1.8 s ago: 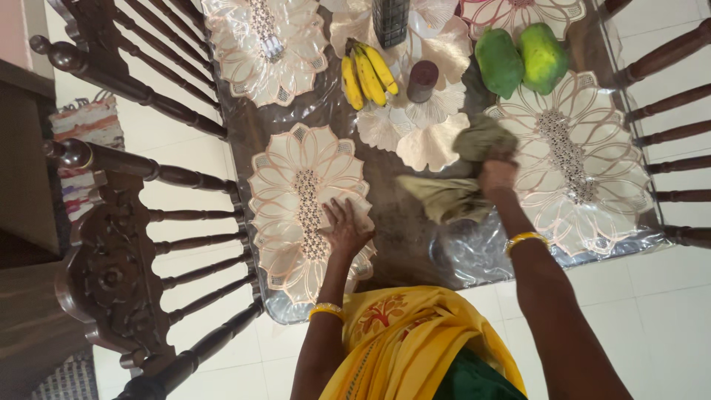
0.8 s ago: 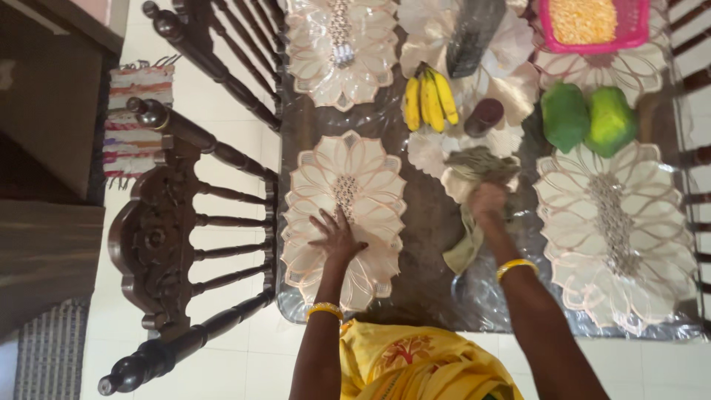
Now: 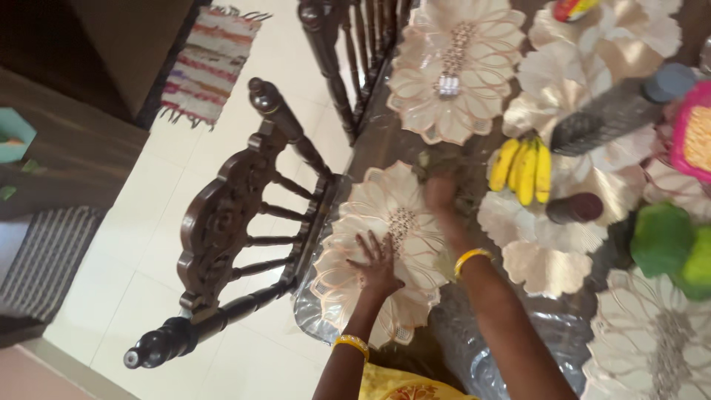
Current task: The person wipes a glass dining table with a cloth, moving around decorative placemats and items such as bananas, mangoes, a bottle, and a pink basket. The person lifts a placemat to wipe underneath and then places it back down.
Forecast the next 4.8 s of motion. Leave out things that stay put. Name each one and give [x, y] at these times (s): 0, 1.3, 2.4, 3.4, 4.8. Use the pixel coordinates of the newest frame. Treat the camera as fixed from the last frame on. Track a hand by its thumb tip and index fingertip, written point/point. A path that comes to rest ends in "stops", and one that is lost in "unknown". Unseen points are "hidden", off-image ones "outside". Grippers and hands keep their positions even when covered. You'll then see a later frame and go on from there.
olive green cloth: [453, 183] [450, 201] [426, 318] [443, 258] [500, 288]
left hand: [406, 287]/[387, 235] [404, 287]/[385, 235] [393, 320]/[372, 291] [417, 315]/[402, 269] [364, 346]/[343, 333]
right hand: [427, 183]/[428, 177] [441, 209]/[441, 185] [438, 328]/[430, 306] [429, 260]/[420, 240] [478, 297]/[478, 286]

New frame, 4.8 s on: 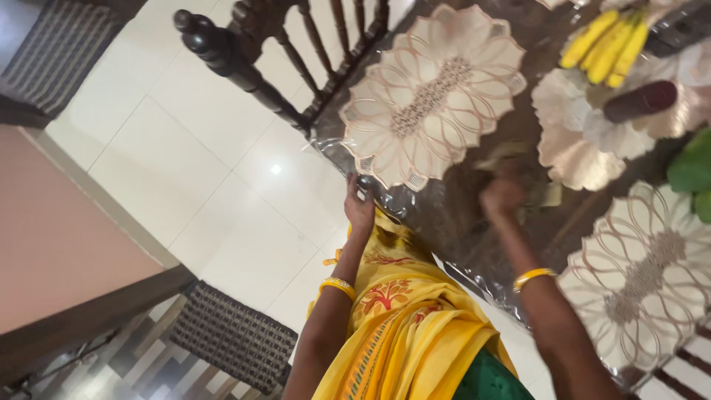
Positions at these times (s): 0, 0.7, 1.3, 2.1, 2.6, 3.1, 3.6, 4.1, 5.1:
olive green cloth: [513, 180] [530, 200] [415, 200] [421, 160] [497, 81] [389, 134] [499, 129] [449, 227] [487, 249]
left hand: [370, 190]/[355, 173] [367, 197]/[354, 185] [364, 173]/[336, 167] [345, 167]/[341, 174] [369, 181]/[341, 180] [359, 162]/[329, 155] [342, 170]/[312, 164] [411, 202]/[406, 171] [462, 225]/[460, 188]
right hand: [489, 184]/[492, 175] [523, 204]/[537, 189] [418, 197]/[402, 181] [383, 169]/[363, 159] [486, 31]/[487, 30] [359, 159]/[347, 139] [472, 152]/[476, 125] [414, 228]/[420, 207] [473, 256]/[484, 238]

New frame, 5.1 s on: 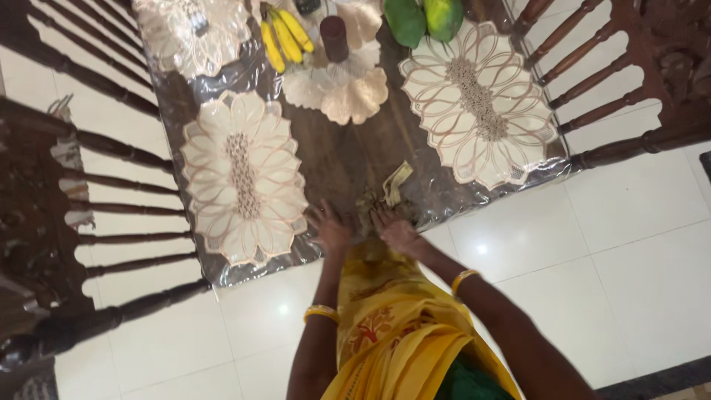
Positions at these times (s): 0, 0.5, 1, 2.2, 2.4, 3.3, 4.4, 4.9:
olive green cloth: [386, 204] [473, 126] [397, 124] [491, 195] [511, 185] [450, 137] [385, 64] [390, 113]
left hand: [351, 216]/[321, 200] [357, 189]/[336, 167] [356, 164]/[329, 129] [352, 150]/[326, 115] [357, 144]/[339, 112] [424, 140]/[421, 139] [324, 53]/[335, 46] [377, 168]/[380, 149]
right hand: [385, 219]/[375, 202] [456, 127]/[463, 124] [386, 116]/[365, 98] [509, 179]/[515, 182] [539, 166]/[531, 173] [491, 77]/[483, 75] [479, 40]/[472, 19] [427, 128]/[430, 108]

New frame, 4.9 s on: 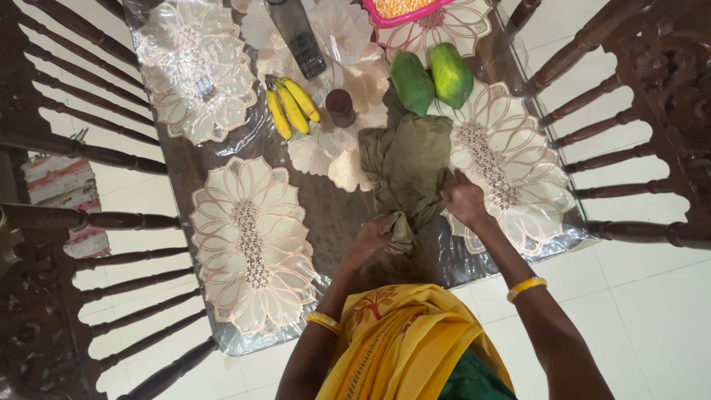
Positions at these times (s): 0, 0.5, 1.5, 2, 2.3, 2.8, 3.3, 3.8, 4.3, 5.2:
olive green cloth: [407, 172] [381, 171] [485, 196] [462, 248] [487, 250] [450, 192] [430, 180] stops
dark green papaya: [411, 82] [411, 82] [411, 82] [411, 82] [411, 82] [411, 82] [411, 82] [394, 53] [396, 52] [394, 62]
left hand: [392, 231]/[395, 213] [362, 201]/[362, 195] [422, 230]/[431, 203] [417, 256]/[424, 245] [436, 255]/[444, 245] [427, 237]/[432, 220] [369, 186]/[340, 153] stops
right hand: [444, 192]/[448, 172] [353, 185]/[359, 155] [489, 207]/[513, 195] [472, 270]/[490, 259] [531, 239]/[524, 233] [458, 168]/[453, 164] [413, 112]/[426, 95] [394, 81]/[417, 45] [396, 73]/[419, 43] [392, 86]/[420, 52]

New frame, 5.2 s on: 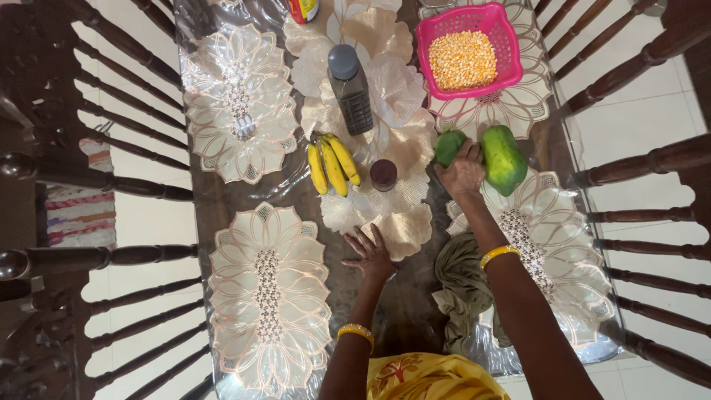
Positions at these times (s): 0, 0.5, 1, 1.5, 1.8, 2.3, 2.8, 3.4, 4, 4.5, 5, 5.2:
olive green cloth: [467, 289] [467, 289] [467, 289] [467, 289] [467, 289] [467, 289] [467, 289] [486, 288] [471, 211] [453, 146] [465, 203] [460, 198]
dark green papaya: [451, 153] [410, 139] [404, 134] stops
yellow-green papaya: [503, 160] [503, 160] [510, 151] [505, 157] [499, 185] [443, 238] [362, 224] [360, 214] stops
left hand: [401, 266]/[371, 222] [401, 265]/[371, 220] [403, 265]/[372, 221] [403, 265]/[371, 222] [401, 265]/[370, 224] [401, 263]/[373, 226] [401, 293]/[373, 255] [413, 286]/[386, 255] [430, 216]/[413, 189] [436, 213]/[417, 183] [432, 211]/[415, 183] [431, 208]/[414, 183]
right hand: [436, 163]/[473, 136] [398, 145]/[415, 126] [458, 139]/[489, 112] [492, 156]/[510, 161] [513, 182]/[509, 178] [459, 227]/[446, 223] [362, 240]/[361, 199] [467, 278]/[479, 260] [444, 210]/[444, 192] [440, 134]/[437, 114] [453, 235]/[444, 213] [442, 194]/[434, 173]

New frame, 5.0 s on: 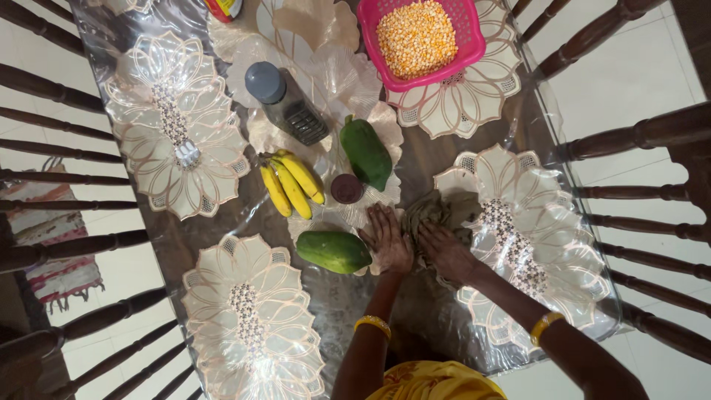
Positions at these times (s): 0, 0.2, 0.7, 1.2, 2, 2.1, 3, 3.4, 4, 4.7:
olive green cloth: [440, 224] [435, 218] [425, 188] [424, 145] [471, 223] [452, 235] [493, 186] [517, 221] [465, 188] [540, 287]
left hand: [408, 234]/[385, 207] [407, 231]/[385, 207] [403, 230]/[384, 206] [405, 232]/[389, 208] [402, 235]/[386, 208] [401, 235]/[386, 208] [403, 237]/[380, 208] [406, 241]/[379, 207] [400, 239]/[382, 208] [404, 249]/[390, 213]
right hand: [433, 255]/[421, 233] [418, 211]/[406, 190] [411, 217]/[401, 196] [418, 147]/[416, 122] [449, 239]/[469, 219] [434, 252]/[440, 228] [501, 199]/[520, 178] [521, 237]/[535, 222] [372, 218]/[366, 202] [526, 313]/[541, 302]

